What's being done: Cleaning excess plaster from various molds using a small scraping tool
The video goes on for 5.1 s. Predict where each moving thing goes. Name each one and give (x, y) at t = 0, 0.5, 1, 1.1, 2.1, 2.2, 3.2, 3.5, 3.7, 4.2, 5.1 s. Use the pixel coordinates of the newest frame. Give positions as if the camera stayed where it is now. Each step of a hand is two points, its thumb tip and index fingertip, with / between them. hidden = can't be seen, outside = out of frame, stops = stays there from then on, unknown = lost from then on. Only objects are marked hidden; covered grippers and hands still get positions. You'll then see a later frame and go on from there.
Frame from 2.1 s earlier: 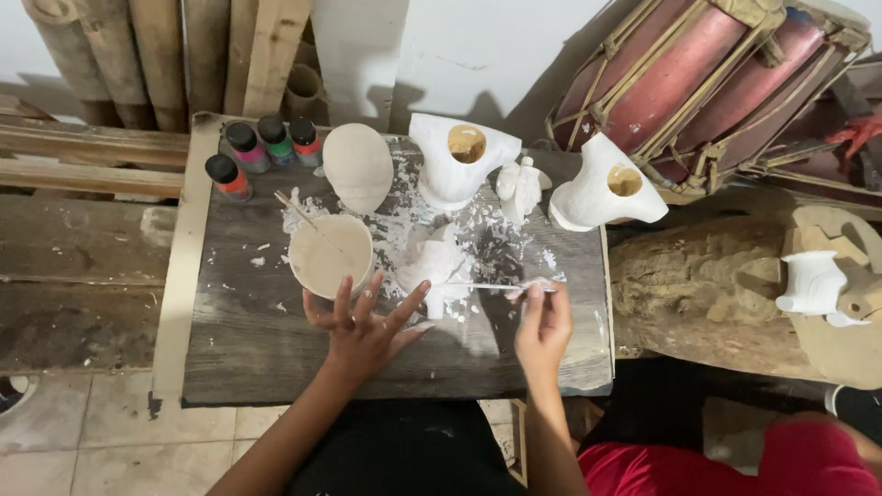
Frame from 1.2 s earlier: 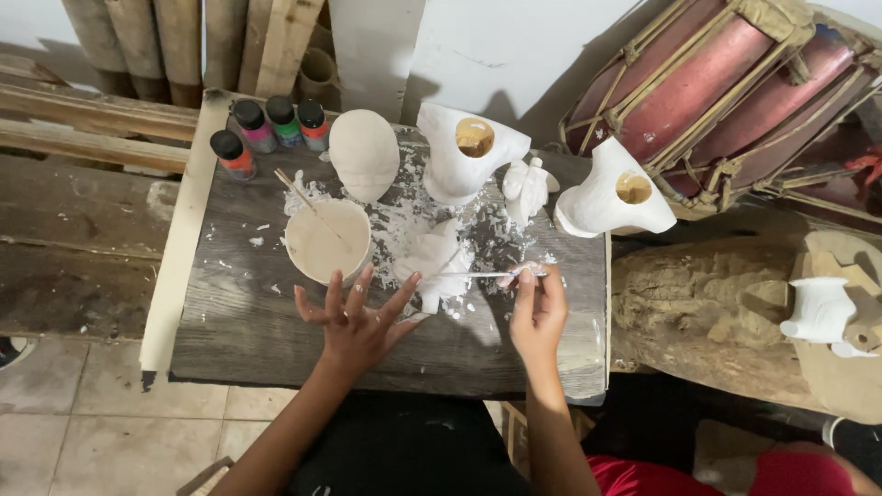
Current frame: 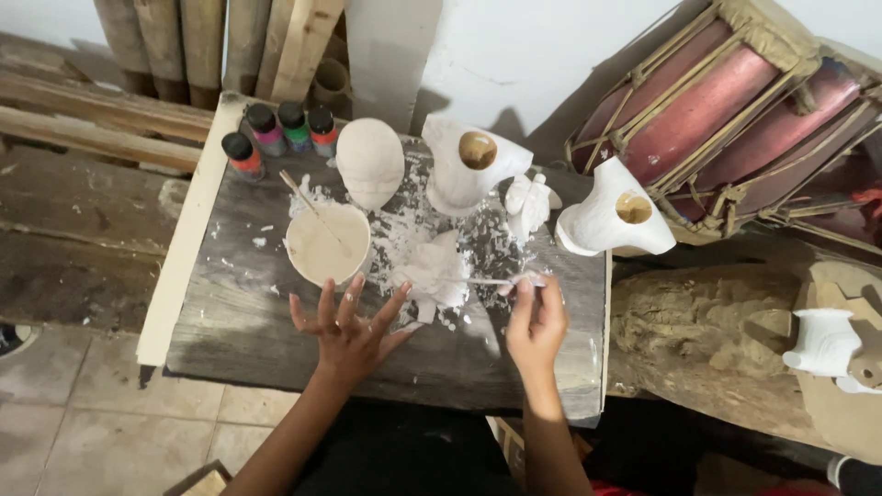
thin white plaster-coated tool: (491, 281) (517, 285) (525, 276) (527, 274) (463, 254) (437, 250) (325, 250) (398, 260) (451, 287) (473, 312) (481, 308)
left hand: (416, 331)/(410, 287) (421, 333)/(396, 295) (429, 326)/(411, 299) (431, 326)/(415, 296) (376, 297)/(291, 258) (364, 291)/(273, 250) (324, 294)/(255, 230) (330, 297)/(262, 231) (346, 299)/(284, 234) (378, 334)/(364, 291) (408, 333)/(407, 300)
right hand: (525, 279)/(512, 285) (549, 292)/(534, 295) (560, 284)/(544, 288) (562, 286)/(549, 288) (520, 265)/(507, 263) (485, 263)/(476, 254) (345, 254)/(337, 236) (452, 263)/(443, 263) (505, 292)/(495, 292) (521, 314)/(512, 318) (522, 302)/(508, 307)

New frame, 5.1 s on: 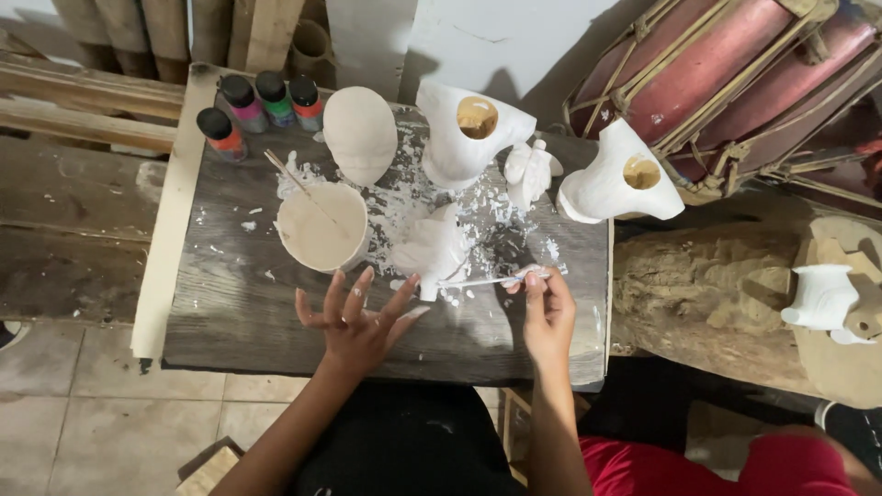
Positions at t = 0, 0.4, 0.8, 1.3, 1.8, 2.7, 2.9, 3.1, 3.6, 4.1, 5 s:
thin white plaster-coated tool: (492, 281) (494, 281) (494, 281) (483, 280) (467, 287) (481, 287) (482, 284) (481, 290) (482, 290) (474, 290) (490, 286)
left hand: (420, 311)/(417, 278) (421, 306)/(417, 275) (422, 307)/(417, 271) (420, 307)/(418, 271) (426, 303)/(411, 271) (424, 303)/(426, 266) (425, 303)/(428, 267) (427, 304)/(428, 266) (424, 304)/(427, 266) (426, 305)/(424, 258) (423, 306)/(417, 258)
right hand: (535, 273)/(520, 279) (535, 270)/(521, 277) (536, 267)/(523, 274) (512, 278)/(501, 283) (490, 291)/(473, 291) (515, 285)/(502, 294) (513, 284)/(497, 291) (509, 285)/(495, 291) (519, 289)/(505, 297) (502, 291)/(489, 296) (513, 283)/(498, 289)

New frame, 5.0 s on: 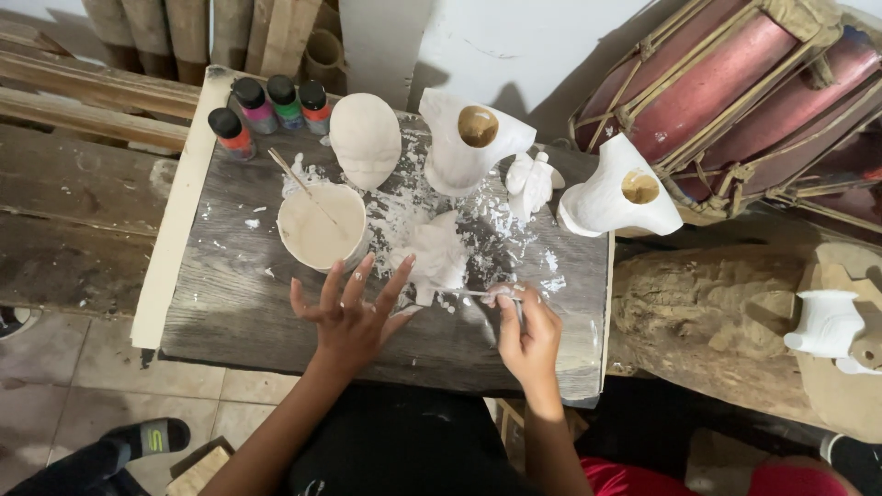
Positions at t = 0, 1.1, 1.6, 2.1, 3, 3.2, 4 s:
thin white plaster-coated tool: (482, 293) (514, 255) (516, 255) (509, 256) (502, 260) (517, 274) (291, 217)
left hand: (415, 311)/(412, 262) (412, 314)/(376, 260) (408, 310)/(369, 266) (402, 307)/(319, 259) (355, 259)/(191, 160) (324, 275)/(157, 169) (115, 229)/(101, 128)
right hand: (506, 292)/(491, 297) (540, 255)/(525, 258) (543, 257)/(527, 258) (543, 260)/(528, 264) (532, 279)/(524, 273) (544, 316)/(542, 306) (288, 234)/(289, 232)

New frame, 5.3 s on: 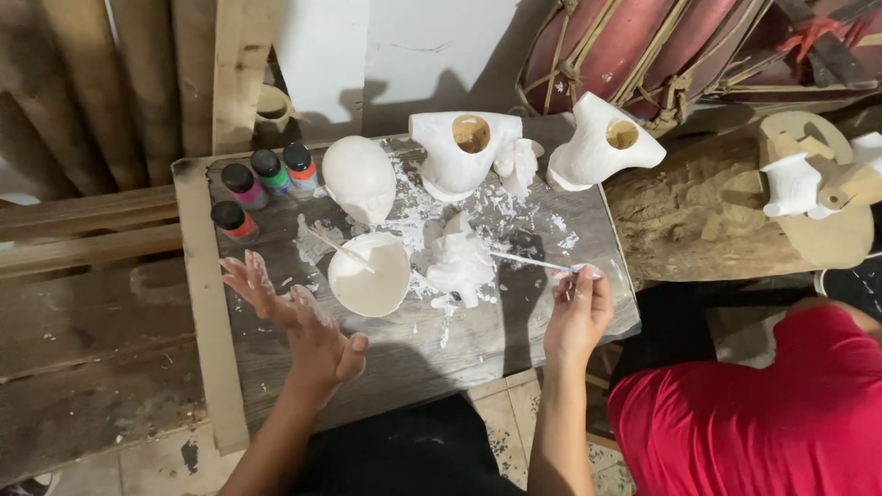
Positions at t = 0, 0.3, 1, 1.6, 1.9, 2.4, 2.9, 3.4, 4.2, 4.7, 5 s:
thin white plaster-coated tool: (540, 263) (535, 260) (548, 268) (538, 259) (544, 261) (549, 253) (551, 263) (541, 256) (551, 239) (535, 232) (528, 230)
left hand: (366, 336)/(295, 281) (367, 318)/(329, 282) (389, 320)/(369, 306) (405, 321)/(347, 300) (405, 320)/(366, 304) (453, 333)/(408, 320) (465, 319)/(434, 320) (438, 317)/(383, 324) (442, 294)/(421, 284) (427, 293)/(390, 295) (438, 293)/(406, 289)
right hand: (589, 272)/(580, 272) (574, 265)/(565, 270) (581, 263)/(567, 270) (575, 251)/(560, 257) (582, 251)/(565, 254) (585, 246)/(571, 248) (583, 250)/(570, 258) (569, 244)/(555, 250) (576, 235)/(563, 242) (568, 227)/(556, 234) (569, 224)/(556, 230)

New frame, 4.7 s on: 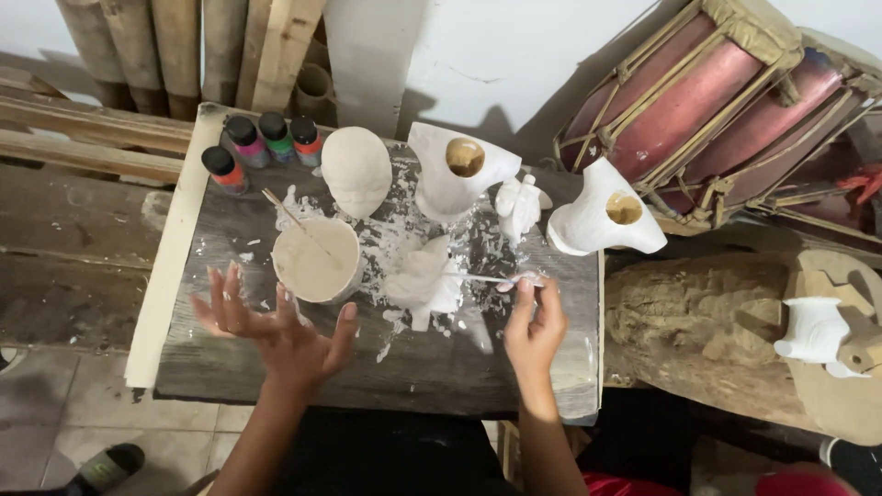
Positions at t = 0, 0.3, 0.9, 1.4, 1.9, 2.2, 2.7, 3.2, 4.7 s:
thin white plaster-coated tool: (493, 278) (487, 273) (492, 271) (483, 275) (320, 269) (295, 258) (441, 291) (498, 299) (505, 303)
left hand: (347, 297)/(286, 279) (357, 300)/(304, 279) (357, 299)/(292, 260) (333, 309)/(215, 249) (308, 303)/(207, 241) (309, 299)/(205, 242) (324, 315)/(213, 256) (370, 354)/(335, 343) (399, 344)/(422, 335)
right hand: (528, 285)/(515, 287) (530, 282)/(516, 283) (526, 278)/(514, 280) (527, 289)/(512, 290) (326, 277)/(316, 275) (296, 271)/(295, 268) (496, 305)/(488, 305) (542, 313)/(531, 318) (543, 306)/(529, 310)

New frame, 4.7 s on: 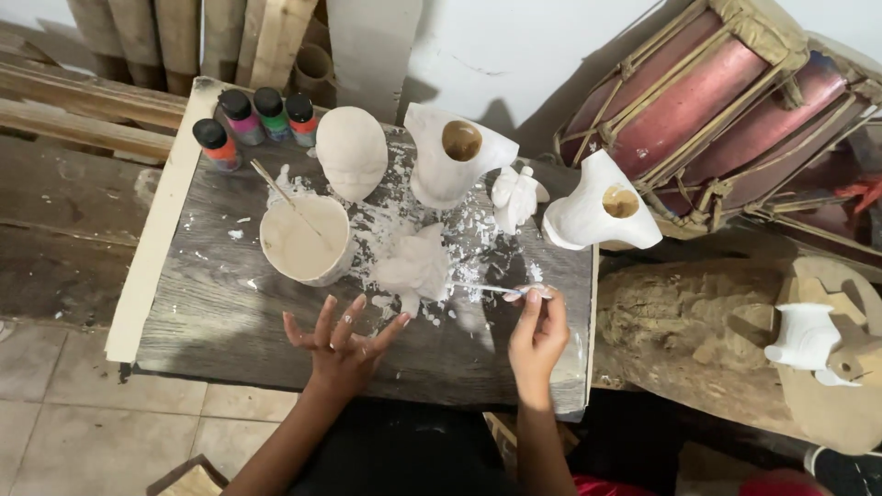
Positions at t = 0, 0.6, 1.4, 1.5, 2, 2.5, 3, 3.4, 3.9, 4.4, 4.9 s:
thin white plaster-coated tool: (499, 289) (503, 263) (496, 266) (493, 266) (496, 249) (489, 228) (498, 231) (510, 244) (362, 242) (302, 231) (419, 251)
white carved puppet head with neck peg: (415, 266) (415, 266) (415, 266) (415, 266) (415, 266) (415, 266) (419, 266) (415, 263) (370, 258) stops
left hand: (389, 325)/(413, 316) (397, 320)/(413, 312) (399, 321)/(408, 308) (399, 323)/(408, 310) (397, 320)/(406, 307) (397, 320)/(405, 305) (386, 317)/(391, 303) (371, 309)/(373, 298) (342, 315)/(340, 310) (309, 302)/(284, 291) (324, 299)/(287, 277)
right hand: (537, 293)/(523, 297) (540, 268)/(526, 272) (530, 267)/(516, 272) (525, 265)/(511, 270) (530, 250)/(519, 255) (525, 233)/(519, 237) (533, 237)/(527, 243) (555, 249)/(540, 251) (400, 247)/(383, 245) (309, 250)/(311, 253) (474, 254)/(460, 256)

